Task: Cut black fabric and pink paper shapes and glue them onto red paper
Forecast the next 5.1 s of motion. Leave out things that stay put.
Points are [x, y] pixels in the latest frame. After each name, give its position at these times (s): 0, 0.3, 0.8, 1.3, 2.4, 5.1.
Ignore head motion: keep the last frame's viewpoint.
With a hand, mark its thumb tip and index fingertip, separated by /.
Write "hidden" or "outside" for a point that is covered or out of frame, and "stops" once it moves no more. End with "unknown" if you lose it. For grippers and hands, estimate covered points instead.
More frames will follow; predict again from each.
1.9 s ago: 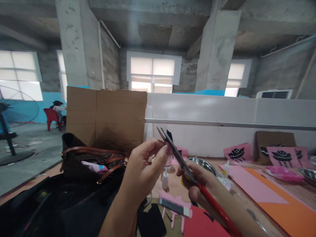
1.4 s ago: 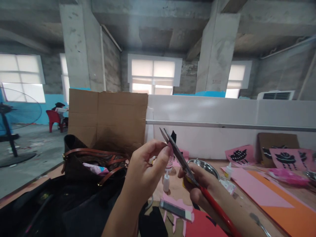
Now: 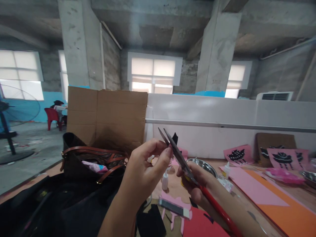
scissors with red and yellow handles: [189, 174] [189, 174] [189, 174] [189, 175] [201, 169] [197, 229]
right hand: [189, 190]/[180, 182] [189, 186]/[179, 180] [185, 189]/[183, 186] [179, 190]/[180, 180] [197, 174]/[186, 165] outside

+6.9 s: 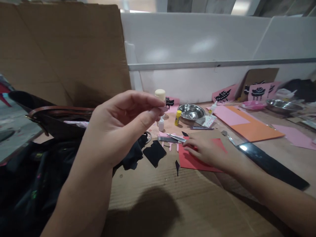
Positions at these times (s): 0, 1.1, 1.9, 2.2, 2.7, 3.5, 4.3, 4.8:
scissors with red and yellow handles: [185, 142] [192, 144] stops
small pink paper shape backed with black fabric: [163, 111] [170, 116] [159, 109] [160, 109] [158, 110] [155, 107] [156, 107] [154, 106]
left hand: [164, 110]/[164, 106] [168, 117]/[173, 114] [158, 110]/[164, 107] [158, 110]/[164, 106] [156, 112]/[162, 108] [152, 111]/[161, 107] [153, 110]/[159, 107] [152, 112]/[158, 107]
right hand: [185, 148]/[183, 148] [184, 163]/[183, 164] [168, 152]/[168, 154] [216, 201]/[212, 211] [171, 151]/[169, 155] [174, 161]/[175, 163] [171, 156]/[171, 163] [213, 198]/[216, 204]

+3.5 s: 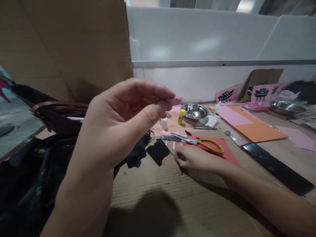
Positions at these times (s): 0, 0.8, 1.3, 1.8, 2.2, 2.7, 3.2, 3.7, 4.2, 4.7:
scissors with red and yellow handles: [197, 143] [197, 143] [197, 143] [201, 145] [208, 140] [268, 89] [233, 100] [226, 104] [236, 105] [230, 110]
small pink paper shape backed with black fabric: [174, 102] [174, 102] [172, 101] [182, 113] [181, 112] [184, 117] [190, 111] [191, 117] [193, 114] [192, 118]
left hand: [167, 107]/[183, 102] [168, 106]/[179, 102] [167, 108]/[180, 101] [177, 109]/[184, 106] [176, 107]/[181, 102] [181, 113]/[181, 102] [189, 116]/[188, 102] [188, 117]/[190, 104] [193, 119]/[191, 119] [189, 114]/[185, 118]
right hand: [178, 159]/[179, 162] [175, 155]/[175, 161] [222, 197]/[224, 204] [202, 149]/[194, 139] [210, 147]/[200, 137] [220, 120]/[207, 101] [190, 115]/[195, 95] [191, 120]/[195, 104] [195, 120]/[203, 98] [194, 122]/[199, 101]

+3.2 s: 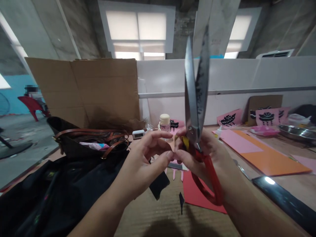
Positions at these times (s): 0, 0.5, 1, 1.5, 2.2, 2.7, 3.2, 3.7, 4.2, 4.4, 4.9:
scissors with red and yellow handles: [197, 146] [194, 149] [200, 150] [197, 153] [197, 153] [177, 161] [168, 166] stops
small pink paper shape backed with black fabric: [174, 147] [176, 153] [177, 150] [176, 154] [170, 149] [148, 136] [140, 131] stops
left hand: [173, 152]/[173, 140] [174, 152]/[174, 141] [178, 155]/[177, 154] [174, 149]/[171, 153] [173, 152]/[173, 154] [156, 139]/[153, 140] [149, 134]/[145, 137] stops
right hand: [175, 151]/[177, 136] [176, 156]/[177, 142] [179, 156]/[183, 138] [179, 157]/[179, 141] [177, 158]/[179, 140] [176, 180]/[164, 154] [168, 180]/[159, 157] [166, 179]/[159, 156] unknown

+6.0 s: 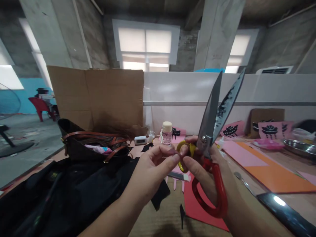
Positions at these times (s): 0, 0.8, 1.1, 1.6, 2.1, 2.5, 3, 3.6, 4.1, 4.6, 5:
scissors with red and yellow handles: [205, 151] [208, 153] [206, 156] [206, 154] [200, 154] [185, 152] [146, 176] [140, 181] stops
small pink paper shape backed with black fabric: [174, 152] [179, 158] [180, 163] [178, 160] [170, 151] [164, 146] [154, 140] [176, 156] hidden hidden hidden
left hand: [184, 155]/[175, 158] [187, 158]/[179, 163] [179, 157]/[180, 157] [181, 160]/[178, 164] [173, 152]/[169, 153] [166, 146]/[165, 151] [154, 141]/[153, 144] [175, 159]/[174, 161] [177, 212]/[177, 219] [179, 220]/[182, 228] [172, 219]/[175, 224]
right hand: [183, 155]/[186, 144] [185, 156]/[189, 143] [184, 158]/[187, 146] [185, 156]/[187, 144] [183, 155]/[184, 144] [171, 162]/[172, 150] [153, 188]/[146, 165] [199, 213]/[188, 188] outside/[210, 218] [196, 176]/[191, 170] [189, 170]/[187, 172]

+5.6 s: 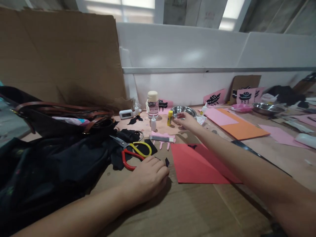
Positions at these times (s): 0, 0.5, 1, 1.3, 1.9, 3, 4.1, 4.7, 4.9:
yellow glue stick: [169, 119] [172, 120] [179, 178] [177, 203] [176, 208] [182, 220] [180, 183] [177, 174] [177, 175]
yellow glue stick cap: [170, 113] [173, 113] [170, 177] [171, 198] [169, 202] [176, 214] [140, 148] stops
leaf-shaped black fabric piece: [168, 144] [159, 163] [159, 163] [159, 163] [159, 163] [159, 163] hidden hidden hidden
left hand: [165, 176]/[165, 177] [165, 181]/[164, 180] [176, 190]/[167, 171] [186, 206]/[167, 198] [182, 207]/[168, 205] [164, 203]/[164, 218] [171, 182]/[167, 176] [167, 177]/[162, 172] [169, 173]/[162, 169]
right hand: [173, 119]/[174, 117] [167, 119]/[168, 117] [177, 185]/[171, 181] [181, 205]/[174, 198] [182, 210]/[169, 197] unknown

